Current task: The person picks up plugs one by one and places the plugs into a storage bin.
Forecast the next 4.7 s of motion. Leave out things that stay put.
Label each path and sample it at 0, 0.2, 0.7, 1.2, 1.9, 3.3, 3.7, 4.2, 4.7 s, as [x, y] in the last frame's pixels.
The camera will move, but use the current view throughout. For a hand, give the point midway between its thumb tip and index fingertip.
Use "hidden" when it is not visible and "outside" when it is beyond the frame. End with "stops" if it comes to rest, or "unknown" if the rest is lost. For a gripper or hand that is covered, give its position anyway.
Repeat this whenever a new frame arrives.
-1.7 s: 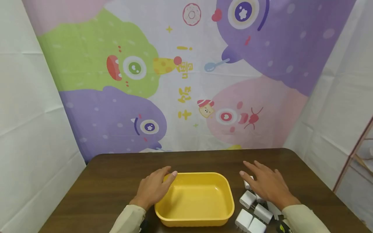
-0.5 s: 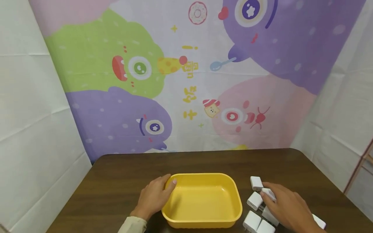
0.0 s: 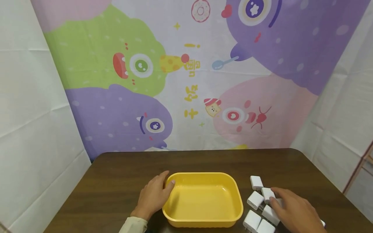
white charger plug: [280, 203] [280, 203] [280, 203] [282, 204] [283, 205] [282, 202] [283, 201] [276, 196] [269, 192]
left hand: [171, 173] [171, 173] [169, 177] [167, 179] stops
right hand: [264, 190] [266, 192] [270, 194] [272, 195] [272, 198] [273, 197] [276, 194] [271, 189] [267, 187]

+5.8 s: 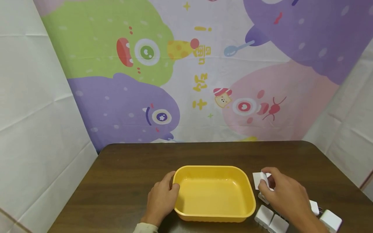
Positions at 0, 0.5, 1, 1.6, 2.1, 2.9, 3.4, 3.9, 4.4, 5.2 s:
white charger plug: [261, 181] [238, 180] [224, 186] [206, 194] [196, 197] stops
right hand: [256, 172] [235, 174] [220, 179] [203, 187] [194, 190] [194, 187] [201, 186] [207, 184] [211, 184] [222, 182]

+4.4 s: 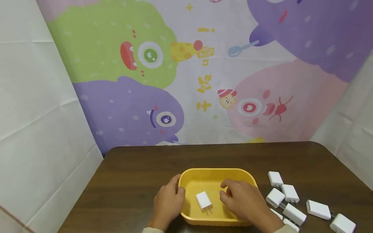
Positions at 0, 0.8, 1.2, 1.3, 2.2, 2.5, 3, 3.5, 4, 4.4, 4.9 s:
right hand: [217, 186] [228, 185] [235, 185] [236, 184] [262, 190] [273, 193] [281, 198] [284, 206] [282, 208] [281, 213] [281, 207]

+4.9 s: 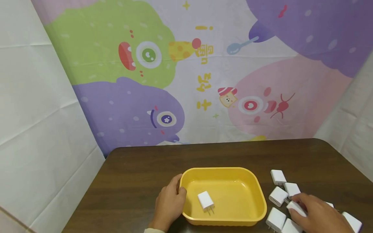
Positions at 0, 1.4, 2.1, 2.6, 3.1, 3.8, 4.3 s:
white charger plug: [297, 209] [259, 193] [242, 190] [234, 194] [224, 196] [220, 198] [220, 195]
right hand: [284, 205] [248, 184] [233, 182] [226, 186] [217, 189] [213, 192] [212, 190]

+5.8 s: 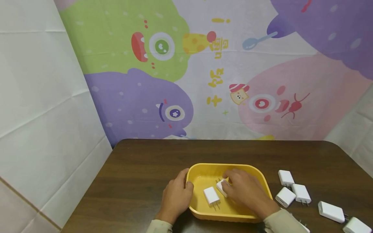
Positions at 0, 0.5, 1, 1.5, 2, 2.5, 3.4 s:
right hand: [219, 177] [224, 179] [233, 176] [245, 176] [264, 180] [278, 184] [315, 198]

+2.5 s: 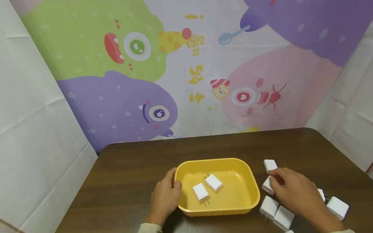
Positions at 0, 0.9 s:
right hand: [263, 174] [298, 184]

